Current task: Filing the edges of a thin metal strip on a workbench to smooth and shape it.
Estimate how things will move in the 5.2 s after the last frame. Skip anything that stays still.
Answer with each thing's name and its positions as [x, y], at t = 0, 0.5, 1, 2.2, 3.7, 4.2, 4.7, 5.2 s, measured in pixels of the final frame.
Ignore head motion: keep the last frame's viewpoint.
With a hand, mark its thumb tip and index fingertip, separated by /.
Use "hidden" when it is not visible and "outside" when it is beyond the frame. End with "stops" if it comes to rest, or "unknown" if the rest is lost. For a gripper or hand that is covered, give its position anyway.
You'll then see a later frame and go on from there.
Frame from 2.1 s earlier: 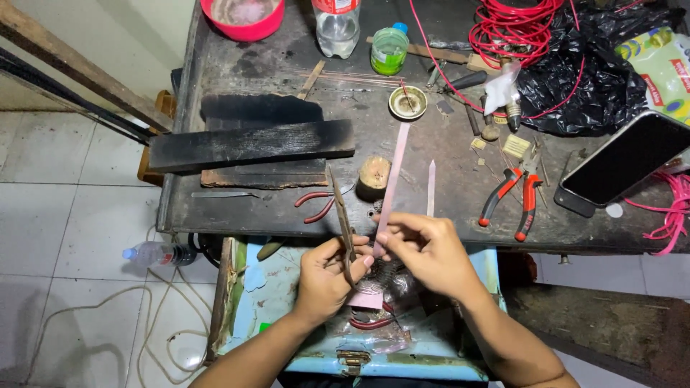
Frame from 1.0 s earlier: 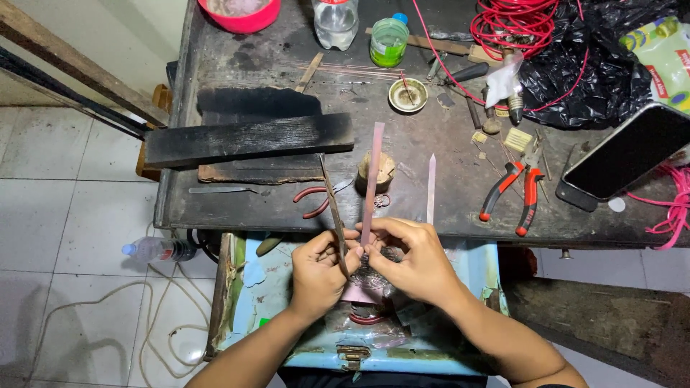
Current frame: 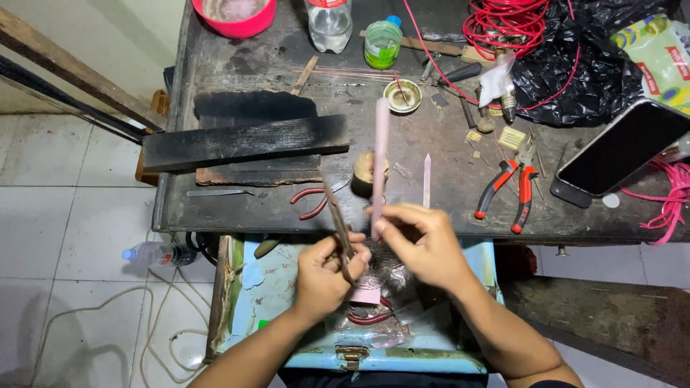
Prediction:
long pinkish copper strip: [379, 170] [441, 130] [448, 132] [452, 132] [449, 131] stops
rusty metal shears: [340, 228] [396, 251] stops
left hand: [368, 255]/[363, 236] [394, 283]/[398, 275] [394, 284]/[401, 275] [393, 283]/[393, 286] [393, 281]/[398, 275] stops
right hand: [376, 223]/[369, 216] [437, 187]/[438, 172] [435, 184]/[438, 176] [439, 181]/[438, 174] [437, 181]/[438, 175] stops

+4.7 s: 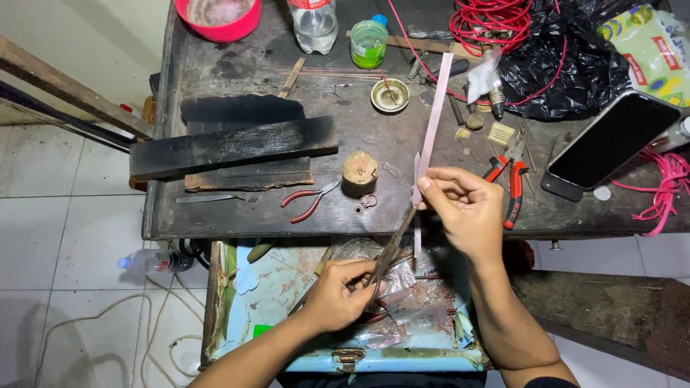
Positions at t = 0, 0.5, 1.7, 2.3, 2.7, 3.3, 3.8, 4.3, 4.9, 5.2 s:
long pinkish copper strip: [432, 129] [430, 130] [426, 133] [430, 133] [468, 141] [445, 174] [452, 157] [440, 126] [409, 105] [411, 106]
rusty metal shears: [389, 251] [389, 252] [387, 252] [388, 253] [382, 252] [340, 231] [356, 239] [380, 250] [372, 237] [372, 238]
left hand: [385, 285]/[390, 272] [384, 281]/[389, 277] [384, 281]/[389, 278] [381, 284]/[381, 289] [375, 284]/[369, 285] [350, 258]/[353, 250] [363, 266]/[363, 260] [378, 283]/[377, 281] [366, 276]/[356, 285] [368, 274]/[358, 283]
right hand: [422, 182]/[423, 176] [422, 182]/[422, 175] [418, 185]/[418, 179] [421, 184]/[421, 179] [435, 185]/[441, 184] [423, 221]/[421, 222] [415, 203]/[416, 201] [423, 176]/[425, 163] [398, 156]/[400, 149] [400, 158]/[402, 152]

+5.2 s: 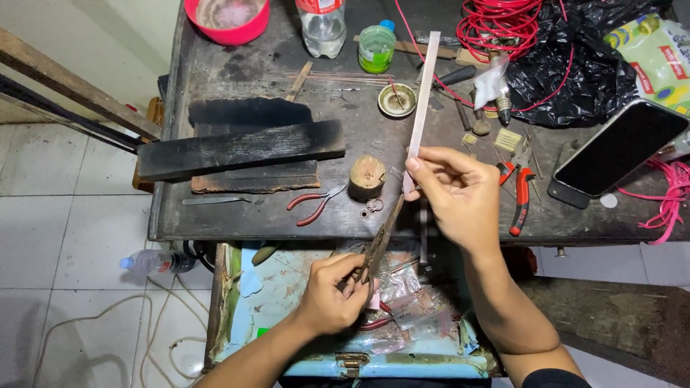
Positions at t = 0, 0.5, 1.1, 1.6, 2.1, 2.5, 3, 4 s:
left hand: [376, 279]/[365, 288] [373, 278]/[364, 287] [375, 279]/[367, 288] [374, 279]/[365, 289] [374, 278]/[369, 289] [374, 278]/[375, 281] [375, 279]/[379, 279] [374, 278]/[369, 286]
right hand: [410, 164]/[412, 158] [410, 167]/[412, 160] [411, 169]/[413, 162] [411, 169]/[415, 164] [410, 170]/[414, 164] [412, 169]/[414, 164] [409, 173]/[411, 170] [409, 176]/[409, 175]

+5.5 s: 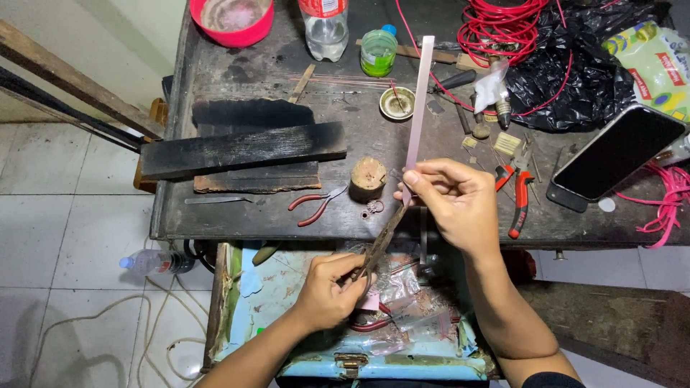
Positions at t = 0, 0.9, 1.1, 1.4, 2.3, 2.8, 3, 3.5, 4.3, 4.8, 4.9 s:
long pinkish copper strip: [417, 121] [433, 132] [423, 148] [428, 140] [436, 122] [435, 121] [434, 122] [435, 120] [431, 121] [427, 124] [426, 125]
rusty metal shears: [379, 246] [346, 240] [345, 236] [353, 243] [386, 249] [385, 249] [384, 249] stops
left hand: [372, 275]/[370, 284] [355, 270]/[362, 260] [354, 269]/[361, 259] [360, 272]/[365, 260] [372, 283]/[362, 290] [367, 281]/[357, 289] [366, 283]/[356, 291] [367, 281]/[365, 289] [378, 283]/[371, 293] [378, 286]/[374, 289] [378, 287]/[377, 288]
right hand: [408, 177]/[410, 175] [418, 191]/[423, 196] [418, 204]/[428, 212] [415, 203]/[430, 210] [425, 173]/[426, 169] [423, 174]/[425, 172] [422, 174]/[424, 173] [422, 173]/[425, 172] [421, 176]/[423, 178] stops

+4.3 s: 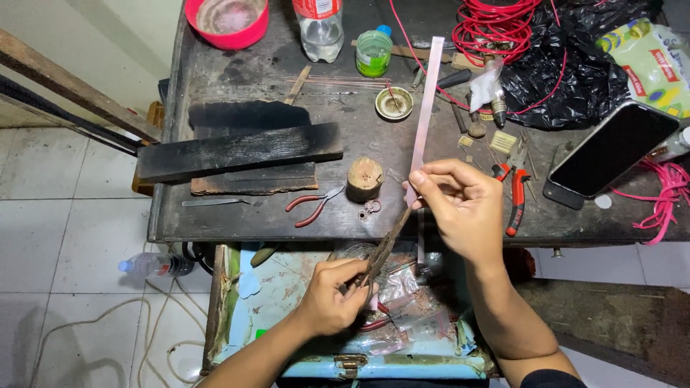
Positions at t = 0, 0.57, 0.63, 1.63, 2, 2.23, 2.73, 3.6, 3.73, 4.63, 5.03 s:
long pinkish copper strip: [425, 121] [420, 123] [420, 125] [418, 128] [418, 129] [417, 130] [431, 124] [415, 153] [409, 156] [457, 126] [440, 128]
rusty metal shears: [382, 252] [381, 253] [382, 254] [380, 256] [381, 257] [381, 258] [365, 261] [352, 246] [352, 246] [369, 254] [371, 254]
left hand: [375, 283]/[368, 293] [376, 286]/[371, 289] [375, 287]/[375, 288] [377, 288]/[376, 287] [376, 287]/[370, 292] [378, 285]/[373, 295] [369, 290]/[373, 275] [360, 277]/[366, 266] [360, 276]/[366, 265] [371, 287]/[367, 278] [372, 285]/[368, 280]
right hand: [415, 176]/[418, 178] [414, 179]/[414, 179] [412, 179]/[413, 180] [410, 184]/[409, 184] [411, 184]/[411, 185] [411, 184]/[412, 183] [419, 178]/[419, 178] [412, 208]/[419, 212] [410, 209]/[415, 212] [422, 192]/[441, 195] [425, 174]/[424, 173]

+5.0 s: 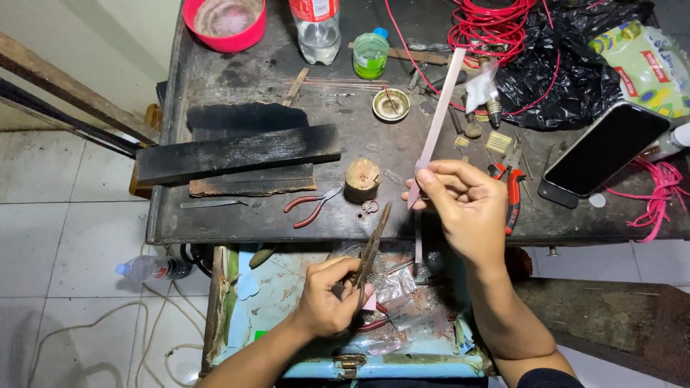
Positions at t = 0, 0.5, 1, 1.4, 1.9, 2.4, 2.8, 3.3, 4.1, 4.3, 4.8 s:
long pinkish copper strip: [436, 128] [511, 152] [511, 187] [510, 151] [471, 134] [470, 129] [470, 128] [466, 128] [469, 128] stops
left hand: [370, 285]/[366, 279] [369, 284]/[368, 274] [369, 284]/[365, 280] [367, 284]/[365, 277] [368, 283]/[363, 281] [368, 279]/[352, 288] [359, 276]/[355, 287] [367, 279]/[358, 288] [367, 276]/[360, 287] stops
right hand: [421, 174]/[420, 173] [449, 166]/[456, 167] [462, 176]/[469, 190] [445, 172]/[455, 164] [425, 176]/[418, 169] [422, 176]/[417, 168] [423, 175]/[416, 170] [422, 175]/[415, 170] [421, 174]/[415, 170] stops

